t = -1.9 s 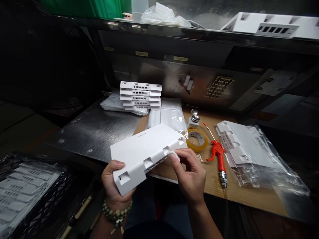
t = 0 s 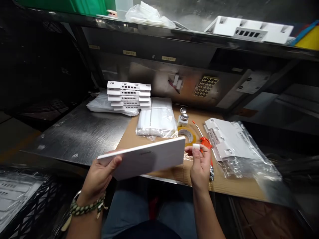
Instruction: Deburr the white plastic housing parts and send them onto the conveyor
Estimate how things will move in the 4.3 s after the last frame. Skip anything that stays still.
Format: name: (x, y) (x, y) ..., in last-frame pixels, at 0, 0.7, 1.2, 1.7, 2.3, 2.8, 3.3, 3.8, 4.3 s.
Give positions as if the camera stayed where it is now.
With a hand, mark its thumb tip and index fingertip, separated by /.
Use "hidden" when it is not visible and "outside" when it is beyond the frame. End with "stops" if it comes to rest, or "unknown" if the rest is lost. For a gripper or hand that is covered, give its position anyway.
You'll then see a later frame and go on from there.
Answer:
white plastic housing: (145, 159) (151, 157) (154, 153) (142, 151) (141, 152) (147, 141) (145, 142) (133, 155) (134, 165)
small white wipe: (196, 147) (192, 147) (193, 147) (202, 146) (190, 146) (142, 175) (137, 178) (183, 152) (192, 140)
left hand: (123, 157)/(124, 151) (132, 165)/(136, 161) (99, 146)/(122, 138) (125, 155)/(129, 143) (125, 157)/(128, 142) (132, 135)/(140, 126) (132, 137)/(136, 127) (105, 155)/(121, 146) (103, 164)/(104, 147)
right hand: (196, 148)/(195, 147) (193, 146)/(188, 149) (195, 146)/(189, 149) (201, 148)/(203, 144) (193, 149)/(194, 145) (147, 180)/(143, 174) (141, 180)/(138, 175) (184, 155)/(183, 151) (193, 143)/(193, 140)

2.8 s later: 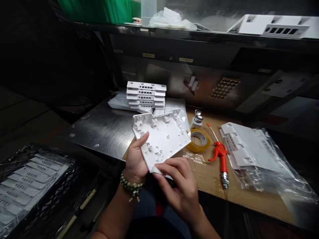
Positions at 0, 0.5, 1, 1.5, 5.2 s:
white plastic housing: (162, 138) (160, 139) (149, 149) (149, 159) (90, 196)
small white wipe: (156, 169) (151, 171) (195, 153) (205, 143) (196, 142)
red air blow gun: (221, 156) (221, 156) (221, 156) (221, 156) (156, 203)
left hand: (149, 131)/(156, 124) (148, 133)/(151, 124) (125, 146)/(140, 139) (123, 154)/(125, 139) (97, 199)/(94, 196)
right hand: (161, 174)/(159, 167) (155, 173)/(153, 167) (198, 156)/(197, 152) (209, 145)/(209, 141) (152, 216)/(160, 209)

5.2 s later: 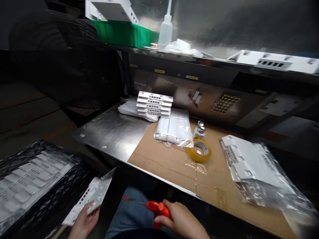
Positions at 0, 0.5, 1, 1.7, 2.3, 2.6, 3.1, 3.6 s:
white plastic housing: (91, 198) (120, 185) (155, 169) (245, 187) (202, 182) (174, 163) (176, 163) (226, 167)
red air blow gun: (159, 209) (225, 171) (227, 160) (227, 160) (227, 160) (227, 160) (227, 160) hidden
clear plastic bag: hidden hidden hidden (186, 125) (189, 124) (194, 121) (190, 122) (189, 119)
right hand: (154, 222)/(161, 217) (219, 167)/(208, 172) (217, 166)/(209, 159) (294, 217)/(265, 198) (242, 191)/(225, 182) (207, 155)/(191, 151) (208, 154)/(194, 154) (238, 189)/(244, 183)

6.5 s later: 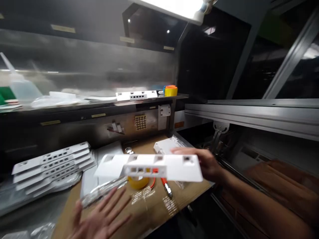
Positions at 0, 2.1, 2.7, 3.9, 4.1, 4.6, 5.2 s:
white plastic housing: (150, 167) (77, 236) (77, 237) outside outside (100, 230) (80, 237)
small white wipe: hidden (137, 169) (96, 222) (145, 180) (141, 183) (144, 186) (122, 190)
right hand: (187, 162)/(179, 155) (135, 172)/(137, 167) (102, 223)/(97, 220) (143, 182)/(145, 179) (141, 183)/(143, 185) (142, 185)/(143, 188) (124, 196)/(124, 189)

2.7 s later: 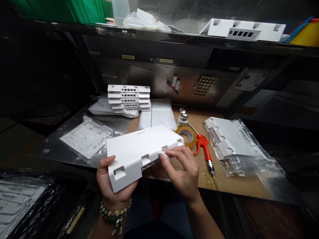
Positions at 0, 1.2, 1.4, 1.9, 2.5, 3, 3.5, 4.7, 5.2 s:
white plastic housing: (145, 153) (149, 161) (153, 161) (161, 159) (150, 155) (155, 155) (151, 153) (165, 149) (160, 141)
small white wipe: (162, 153) (208, 147) (204, 148) (206, 151) (189, 143) (165, 156) (190, 137) (209, 138) (177, 146)
left hand: (115, 157)/(118, 139) (130, 162)/(125, 153) (138, 168)/(136, 162) (144, 170)/(141, 164) (143, 171)/(145, 164) (145, 170)/(154, 163) (144, 168)/(150, 162) (134, 141)/(152, 139) (142, 148)/(144, 139)
right hand: (166, 156)/(164, 152) (207, 148)/(205, 146) (207, 148)/(202, 149) (206, 150)/(201, 152) (189, 149)/(192, 143) (168, 160)/(166, 157) (192, 139)/(190, 139) (213, 133)/(205, 141) (178, 152)/(179, 145)

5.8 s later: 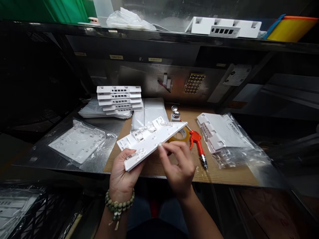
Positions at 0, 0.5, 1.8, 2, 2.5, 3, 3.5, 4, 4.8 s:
white plastic housing: (151, 141) (149, 141) (139, 139) (139, 138) (142, 139) (138, 139) (131, 148) (127, 152) (139, 165)
small white wipe: (160, 145) (162, 140) (162, 149) (141, 167) (133, 176) (185, 145) (180, 143) (179, 143) (174, 123)
left hand: (136, 152)/(136, 135) (135, 152)/(134, 137) (139, 147)/(130, 132) (139, 146)/(133, 130) (139, 150)/(133, 132) (123, 156)/(123, 139) (113, 168)/(107, 143) (107, 166)/(100, 149) (122, 179)/(120, 154)
right hand: (164, 148)/(161, 144) (164, 145)/(162, 141) (165, 151)/(163, 148) (145, 172)/(140, 169) (140, 179)/(135, 176) (186, 147)/(186, 145) (183, 146)/(181, 143) (185, 145)/(181, 143) (179, 125)/(177, 123)

